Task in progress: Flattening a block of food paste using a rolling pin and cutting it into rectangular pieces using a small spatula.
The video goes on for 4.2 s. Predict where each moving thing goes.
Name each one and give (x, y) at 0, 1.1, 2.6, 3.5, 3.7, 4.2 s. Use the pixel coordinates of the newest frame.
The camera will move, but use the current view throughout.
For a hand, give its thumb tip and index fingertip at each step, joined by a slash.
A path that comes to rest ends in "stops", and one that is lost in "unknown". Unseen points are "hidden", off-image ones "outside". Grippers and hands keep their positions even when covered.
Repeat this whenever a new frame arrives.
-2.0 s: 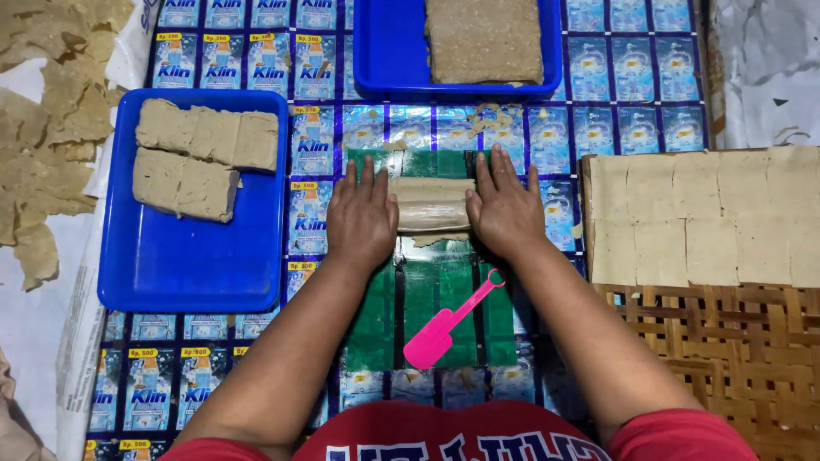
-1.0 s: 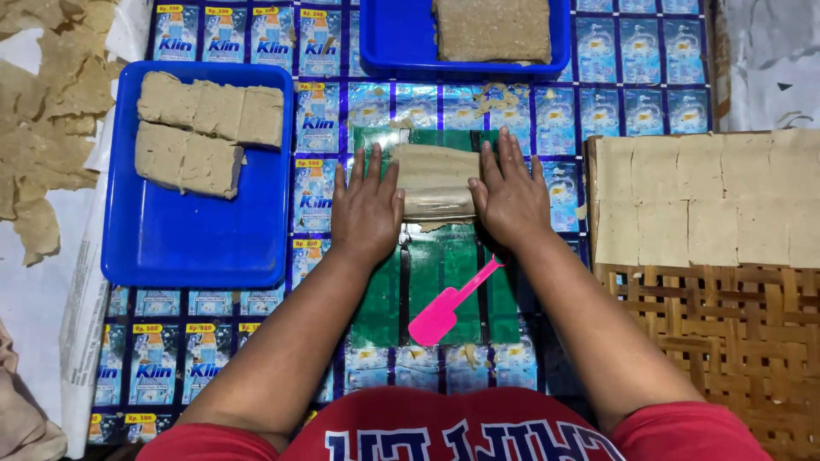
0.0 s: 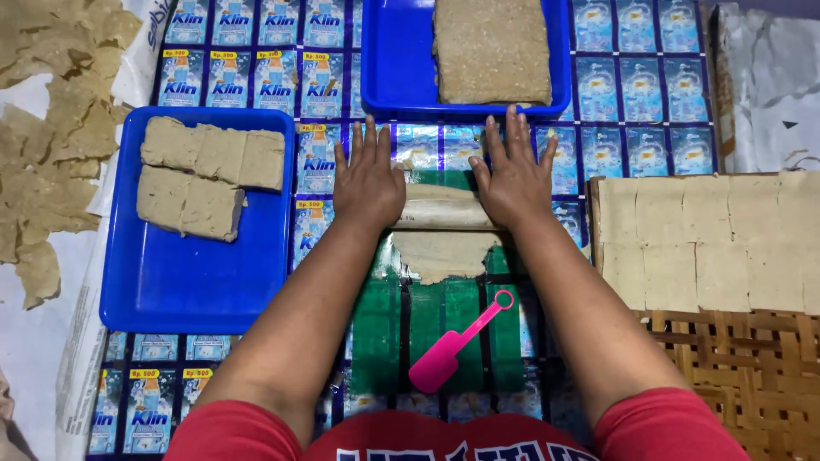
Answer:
plastic-wrapped rolling pin: (443, 214) (429, 221) (435, 249) (441, 232) (436, 254) (439, 247)
left hand: (399, 166)/(382, 126) (428, 273)/(420, 262) (399, 243)/(393, 211) (396, 200)/(387, 172) (398, 249)/(387, 213) (407, 240)/(391, 199)
right hand: (472, 165)/(489, 123) (467, 268)/(488, 235) (460, 268)/(465, 214) (473, 195)/(486, 159) (471, 237)/(491, 195) (477, 233)/(505, 193)

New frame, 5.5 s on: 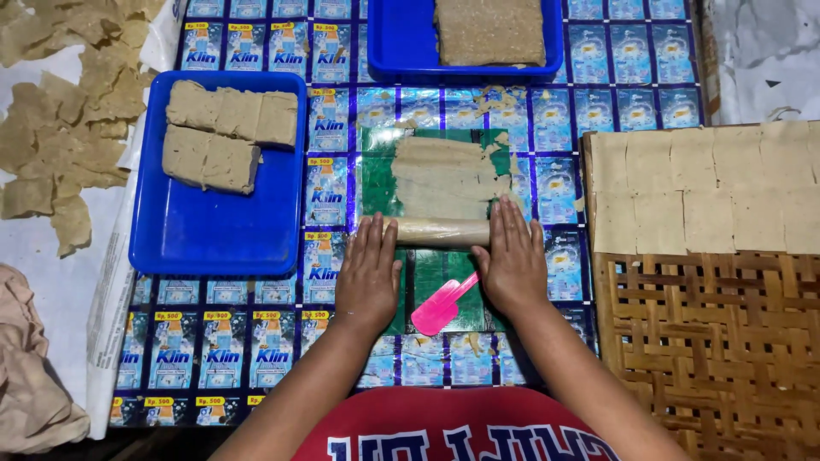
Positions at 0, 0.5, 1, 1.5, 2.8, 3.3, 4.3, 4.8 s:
plastic-wrapped rolling pin: (441, 232) (437, 204) (449, 178) (437, 200) (448, 169) (438, 196) (346, 179) (349, 175)
pink spatula: (455, 295) (455, 295) (455, 295) (455, 295) (455, 295) (450, 310) (482, 276) (480, 249)
left hand: (397, 262)/(391, 222) (406, 204)/(389, 163) (404, 134)/(385, 94) (403, 191)/(394, 159) (410, 126)/(389, 91) (397, 226)/(388, 194) (350, 236)/(327, 209) (352, 235)/(328, 208)
right hand: (474, 248)/(499, 204) (468, 190)/(489, 149) (477, 115)/(496, 78) (469, 178)/(488, 140) (476, 105)/(496, 70) (442, 333)/(439, 310) (477, 259)/(493, 251) (475, 233)/(493, 225)

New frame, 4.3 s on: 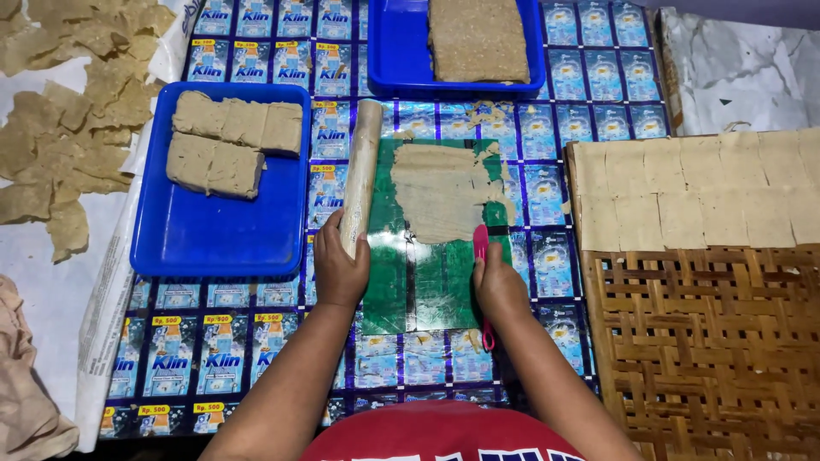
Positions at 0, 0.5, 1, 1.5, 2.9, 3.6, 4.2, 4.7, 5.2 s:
pink spatula: (483, 275) (481, 251) (479, 215) (431, 259) (454, 215) (522, 248) (514, 233) (505, 239) (501, 239)
right hand: (477, 261)/(492, 254) (474, 238)/(491, 230) (475, 203)/(490, 193) (430, 246)/(444, 240) (451, 204)/(461, 199) (488, 249)/(487, 224) (499, 219)/(505, 214) (496, 226)/(504, 225) (491, 225)/(499, 225)

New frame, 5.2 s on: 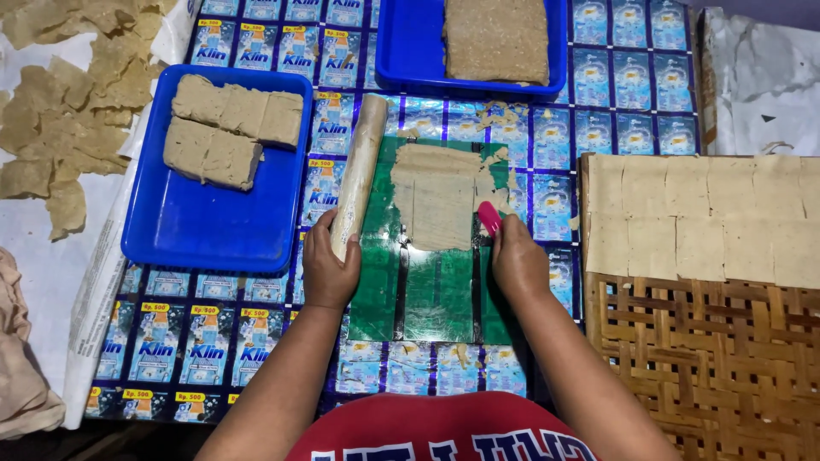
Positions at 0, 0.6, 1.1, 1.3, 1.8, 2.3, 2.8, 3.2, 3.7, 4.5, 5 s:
pink spatula: (506, 247) (530, 236) (509, 238) (496, 237) (458, 240) (556, 195) (518, 240) (529, 215) (533, 205) (507, 194) (482, 192)
right hand: (497, 230)/(506, 231) (512, 239)/(508, 229) (489, 242)/(482, 235) (472, 241)/(469, 233) (432, 242)/(434, 237) (535, 191)/(533, 187) (498, 233)/(491, 220) (513, 200)/(519, 193) (507, 205)/(508, 201) (488, 200)/(483, 193) (459, 196)/(457, 191)

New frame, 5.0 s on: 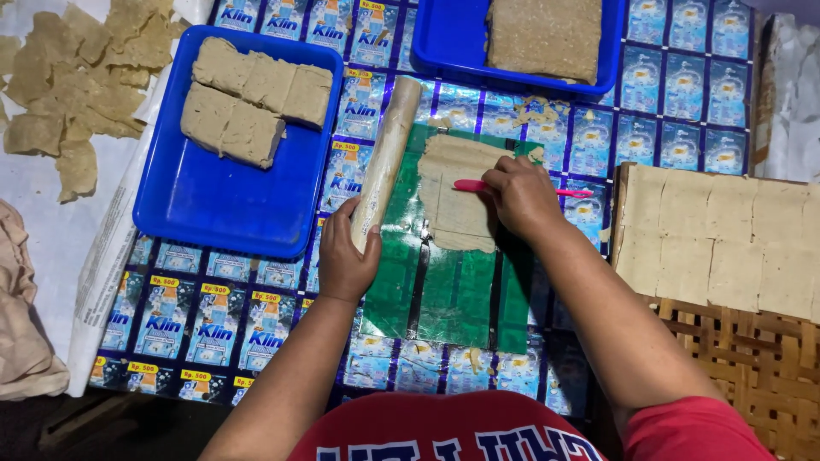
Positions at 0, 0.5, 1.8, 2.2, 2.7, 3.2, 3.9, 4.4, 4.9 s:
plastic-wrapped rolling pin: (386, 164) (384, 164) (410, 168) stops
pink spatula: (512, 190) (507, 199) (540, 315) (551, 257) (548, 259) (570, 260) stops
thin rectangular paste piece: hidden (478, 220) (478, 220) (509, 215) (466, 190) (568, 281) outside outside outside
left hand: (373, 229)/(355, 199) (373, 229)/(356, 200) (449, 233)/(461, 204) (515, 262)/(510, 200) (463, 182)/(458, 178) (548, 263)/(553, 244) (705, 413)/(732, 352) (710, 399)/(724, 337) (719, 403)/(731, 341)
right hand: (488, 192)/(487, 187) (486, 192)/(497, 188) (524, 310)/(517, 288) (529, 248)/(523, 232) (537, 265)/(529, 242) (615, 277)/(564, 257) outside outside outside

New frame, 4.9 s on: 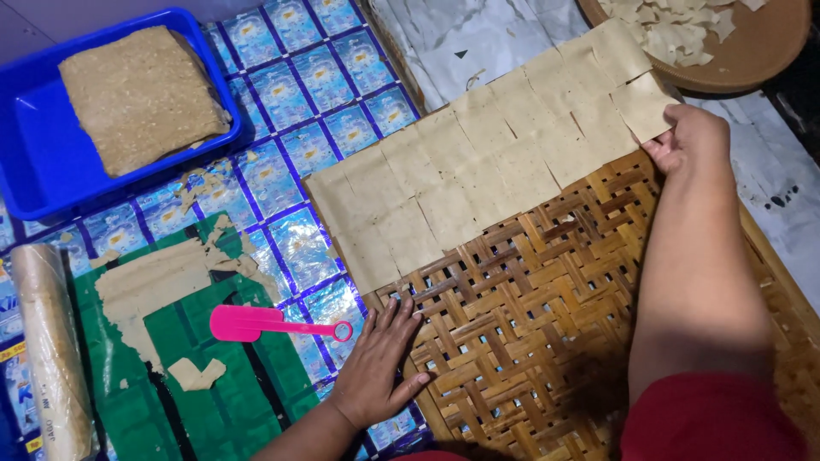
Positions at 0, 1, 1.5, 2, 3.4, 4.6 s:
plastic-wrapped rolling pin: (53, 352) (53, 352) (53, 352) (53, 352) (53, 352) (67, 341)
pink spatula: (273, 325) (277, 329) (241, 348) (212, 309) (280, 247) (176, 417)
flattened sheet of beige paste: (154, 283) (154, 283) (154, 283) (169, 277) (128, 292) (128, 315)
left hand: (429, 374)/(415, 312) (187, 413)/(139, 387) (197, 406)/(139, 384) (196, 405)/(140, 381) (112, 323)/(92, 289) (74, 393)/(4, 363)
right hand: (670, 107)/(665, 105) (302, 342)/(276, 328) (270, 347)/(233, 348) (231, 321)/(220, 306) (293, 250)/(293, 239) (196, 374)/(178, 358)

